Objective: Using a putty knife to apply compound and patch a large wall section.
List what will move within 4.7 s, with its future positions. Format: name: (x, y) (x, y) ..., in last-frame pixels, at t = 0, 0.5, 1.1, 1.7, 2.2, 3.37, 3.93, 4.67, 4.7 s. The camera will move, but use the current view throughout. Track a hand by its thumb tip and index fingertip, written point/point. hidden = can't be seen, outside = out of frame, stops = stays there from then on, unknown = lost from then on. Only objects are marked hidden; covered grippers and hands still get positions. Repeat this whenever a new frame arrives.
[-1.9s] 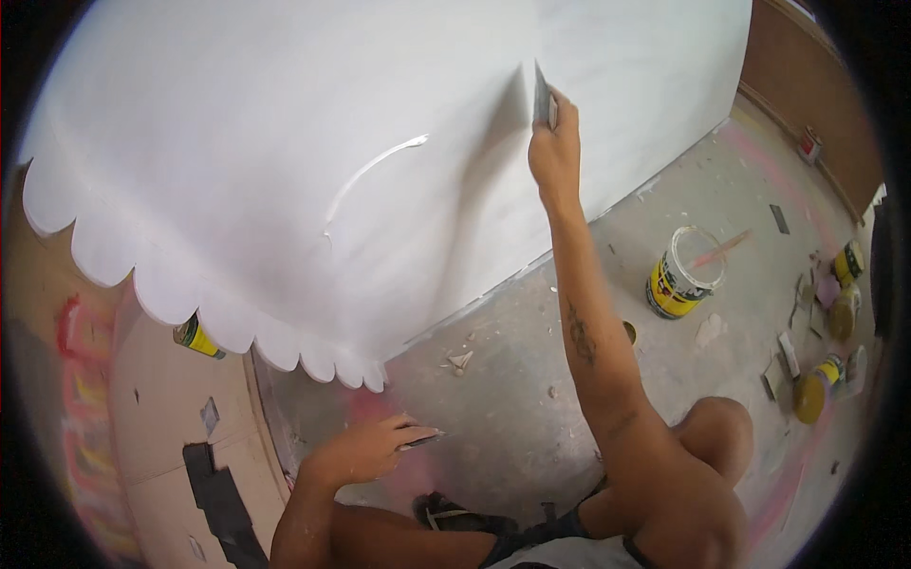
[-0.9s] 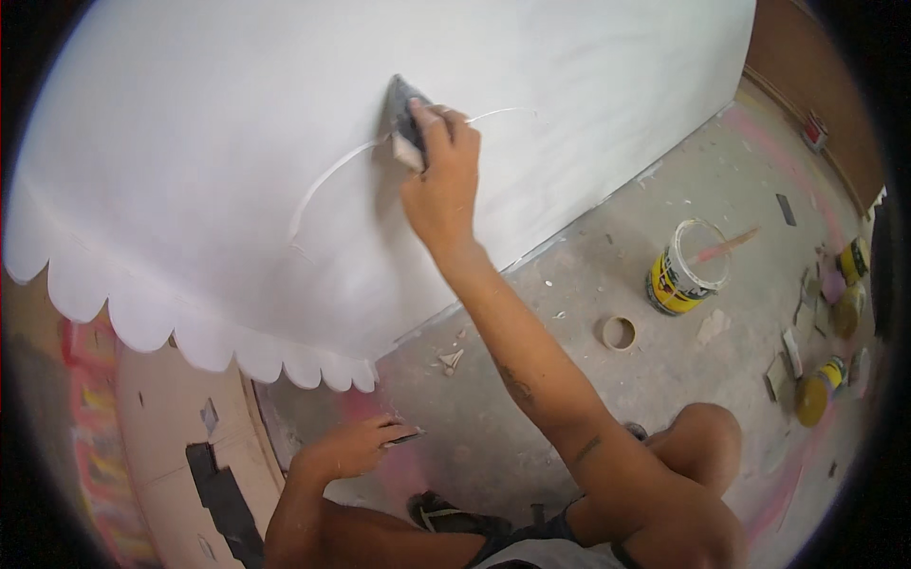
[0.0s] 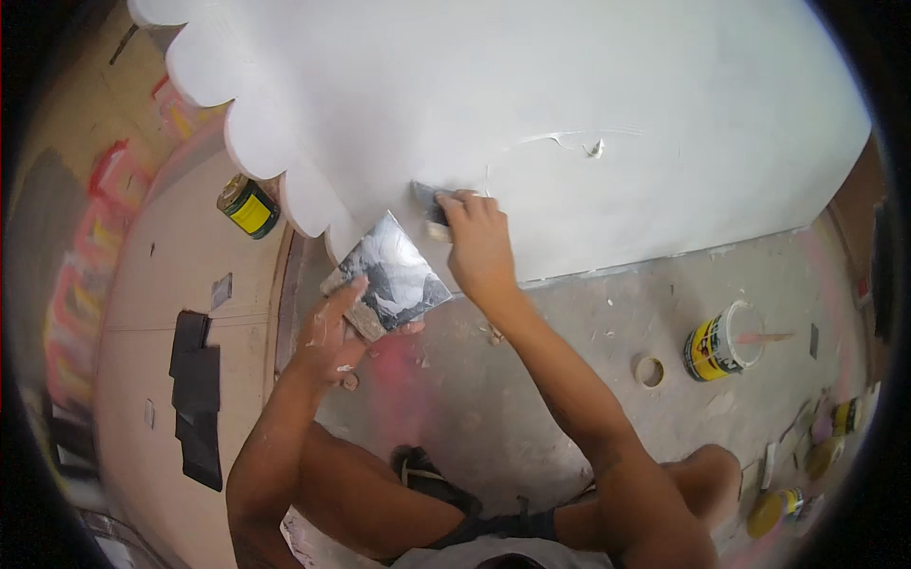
metal putty knife with wooden grip: (434, 206) (487, 253) (596, 212) (677, 126) (605, 102) (674, 156) (633, 125) (438, 166) (431, 170)
compound-smeared metal putty knife: (387, 277) (429, 267) (485, 277) (500, 326) (481, 343) (440, 380) (447, 374) (434, 375) (429, 374)
left hand: (368, 292)/(385, 267) (383, 247)/(411, 241) (449, 299)/(507, 276) (467, 340)/(521, 329) (445, 358)/(500, 348) (417, 385)/(453, 377) (420, 378)/(463, 372) (403, 388)/(459, 375) (403, 388)/(459, 373)
right hand: (459, 234)/(447, 198) (492, 273)/(463, 232) (611, 218)/(598, 202) (671, 152)/(681, 122) (597, 140)/(621, 98) (654, 170)/(667, 147) (623, 156)/(644, 120) (441, 194)/(438, 150) (436, 196)/(433, 155)

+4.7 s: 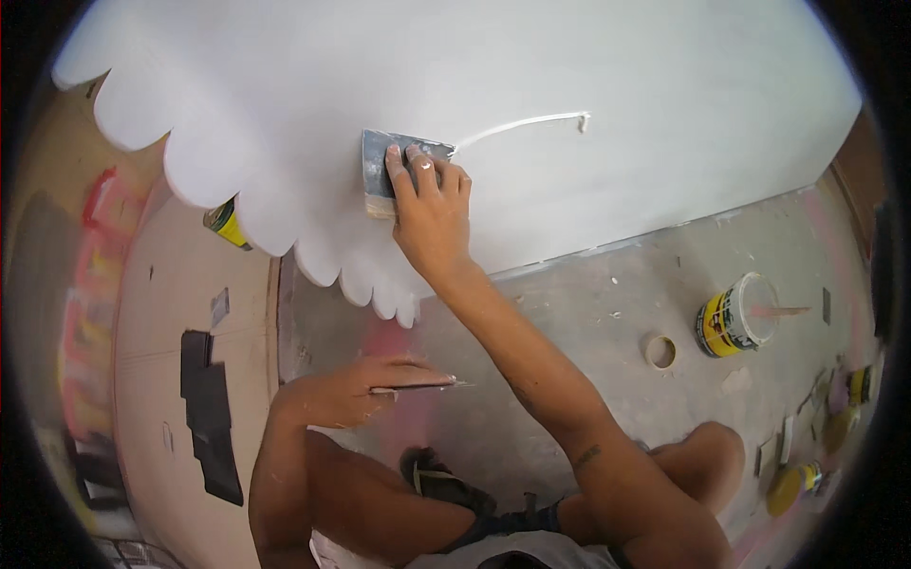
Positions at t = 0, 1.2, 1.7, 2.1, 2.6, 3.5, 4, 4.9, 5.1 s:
metal putty knife with wooden grip: (397, 166) (437, 262) (675, 92) (663, 87) (528, 108) (411, 206) (506, 208) (469, 126) (429, 148)
compound-smeared metal putty knife: (419, 385) (363, 295) (414, 356) (418, 350) (414, 368) (380, 270) (425, 282) (402, 296) (402, 293)
left hand: (394, 403)/(450, 383) (355, 299)/(356, 236) (379, 376)/(435, 353) (385, 367)/(442, 349) (382, 383)/(431, 368) (342, 266)/(368, 249) (386, 269)/(414, 243) (385, 300)/(375, 270) (359, 278)/(385, 263)
right hand: (407, 193)/(397, 150) (472, 260)/(454, 233) (666, 120)/(669, 95) (656, 111)/(667, 81) (508, 140)/(538, 106) (431, 232)/(416, 195) (523, 232)/(507, 196) (469, 167)/(482, 111) (432, 182)/(440, 133)

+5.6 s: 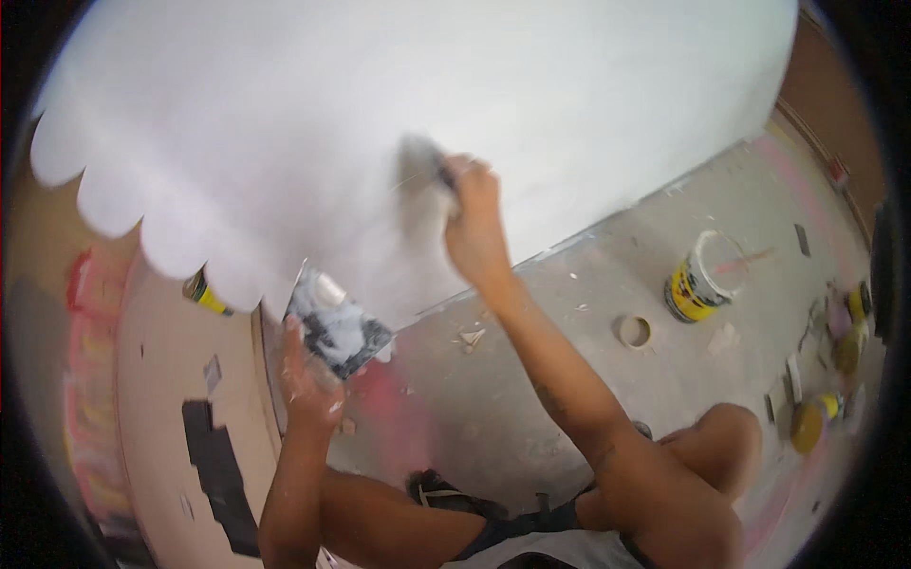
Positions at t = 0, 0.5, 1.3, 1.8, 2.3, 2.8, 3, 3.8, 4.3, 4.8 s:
metal putty knife with wooden grip: (431, 164) (511, 102) (602, 88) (438, 145) (339, 241) (402, 327) (422, 264) (405, 189) (400, 296) (426, 346)
compound-smeared metal putty knife: (336, 324) (328, 331) (328, 329) (316, 344) (317, 339) (355, 317) (352, 329) (344, 334) (340, 321) (362, 312)
left hand: (300, 327)/(313, 296) (349, 355)/(299, 307) (283, 329)/(300, 303) (333, 386)/(274, 329) (290, 378)/(291, 318) (308, 315)/(344, 305) (320, 336)/(325, 300) (331, 341)/(318, 314) (352, 357)/(309, 306) (310, 300)/(340, 291)
right hand: (452, 200)/(446, 155) (511, 141)/(523, 95) (599, 113)/(603, 83) (448, 180)/(452, 129) (359, 262)/(336, 229) (388, 331)/(367, 310) (440, 279)/(413, 250) (415, 223)/(413, 175) (396, 304)/(375, 273) (402, 320)/(380, 297)

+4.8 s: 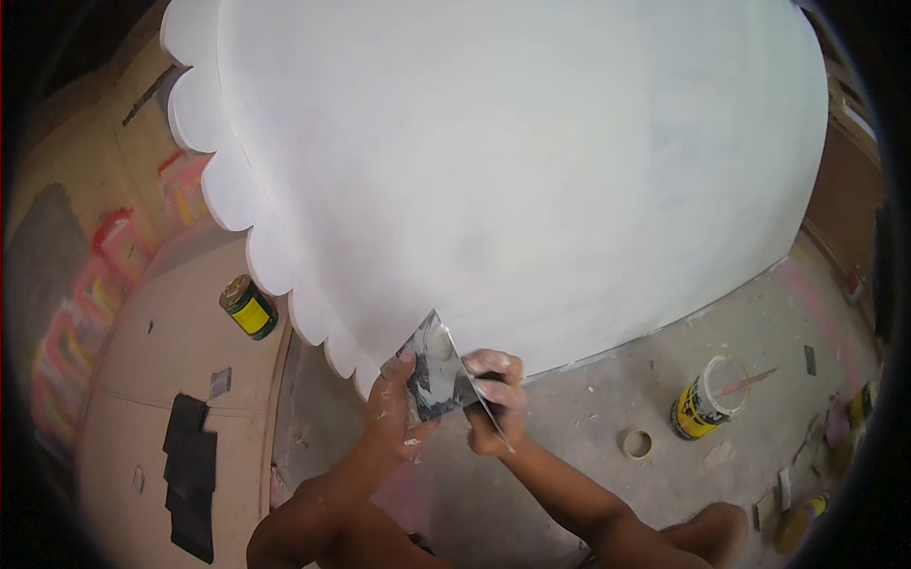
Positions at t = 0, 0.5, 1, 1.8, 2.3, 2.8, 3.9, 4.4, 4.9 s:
metal putty knife with wooden grip: (487, 403) (464, 365) (515, 314) (493, 352) (479, 335) (466, 319) (537, 317) (509, 343) (517, 324)
compound-smeared metal putty knife: (434, 370) (431, 376) (441, 372) (427, 363) (433, 367) (453, 384) (415, 362) (433, 359) (426, 364)
right hand: (467, 382)/(467, 357) (463, 371)/(453, 337) (516, 328)/(496, 329) (482, 368)/(474, 346) (451, 373)/(444, 341) (472, 329)/(457, 336) (527, 340)/(522, 334) (487, 361)/(486, 350) (531, 326)/(524, 322)

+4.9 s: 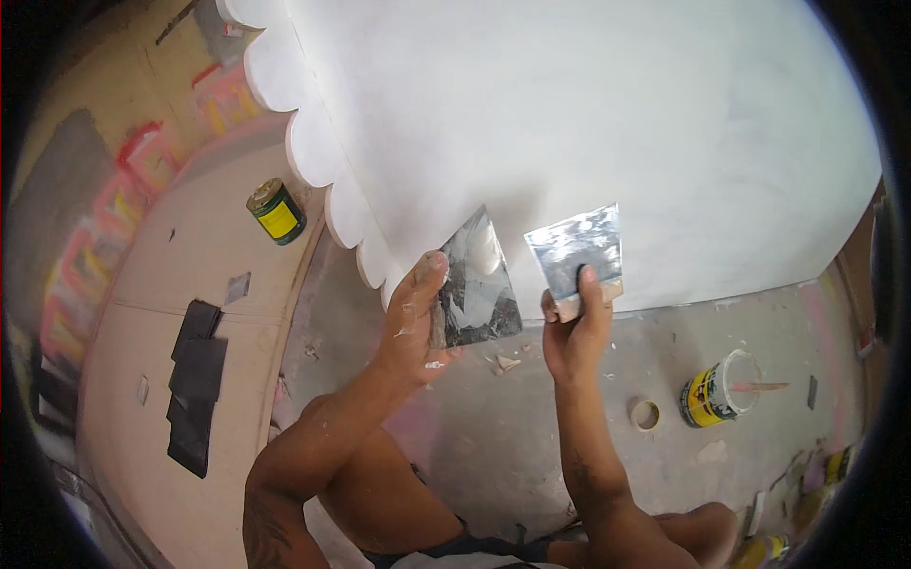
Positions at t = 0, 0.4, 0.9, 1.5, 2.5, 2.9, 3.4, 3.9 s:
metal putty knife with wooden grip: (578, 259) (487, 327) (520, 288) (672, 279) (580, 265) (720, 379) (729, 417) (765, 441)
compound-smeared metal putty knife: (475, 284) (458, 282) (445, 247) (499, 289) (527, 280) (637, 353) (709, 399) (703, 396)
left hand: (436, 257)/(465, 254) (464, 291)/(468, 299) (425, 260)/(414, 232) (483, 325)/(478, 273) (506, 259)/(524, 256) (631, 345)/(630, 357) (707, 406)/(710, 389) (699, 385)/(705, 389)
right hand: (593, 263)/(584, 258) (519, 303)/(512, 280) (530, 296)/(527, 288) (625, 291)/(626, 273) (586, 290)/(586, 254) (729, 386)/(723, 386) (733, 419)/(730, 416) (747, 433)/(764, 415)

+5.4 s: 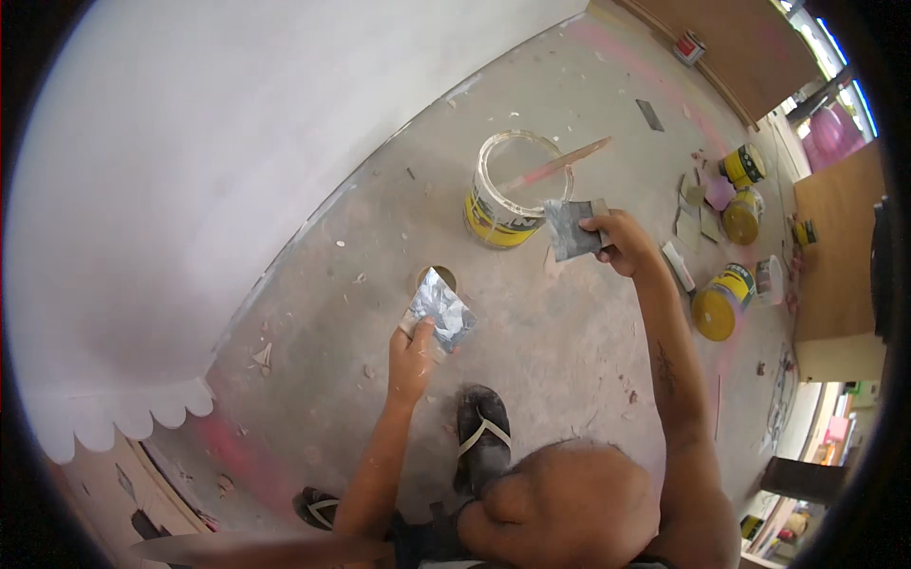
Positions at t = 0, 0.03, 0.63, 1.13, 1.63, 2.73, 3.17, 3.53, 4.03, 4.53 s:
metal putty knife with wooden grip: (576, 229) (579, 233) (606, 156) (597, 201) (670, 245) (544, 227) (607, 208) (562, 219) (538, 217) (606, 211)
compound-smeared metal putty knife: (437, 313) (438, 313) (422, 229) (463, 168) (439, 236) (451, 244) (459, 243) stops
open yellow-labelled can of compound: (515, 189) (515, 189) (515, 189) (523, 227) (527, 302) (538, 302) stops
pink-stained wooden stir stick: (557, 164) (557, 164) (557, 164) (560, 197) (597, 277) (549, 291) (573, 264) (556, 283) (556, 297) (573, 276)
left hand: (428, 318)/(441, 310) (426, 320)/(439, 311) (394, 229)/(413, 213) (458, 173)/(480, 180) (439, 253)/(482, 250) (464, 264)/(479, 279) (466, 263)/(484, 278) (467, 262)/(486, 279) stops
right hand: (587, 214)/(586, 220) (591, 221)/(589, 226) (613, 167)/(593, 149) (604, 216)/(592, 201) (674, 282)/(631, 266) (562, 238)/(551, 262) (582, 230)/(571, 260) (576, 241)/(561, 255) (542, 238)/(528, 227) (608, 236)/(591, 249)

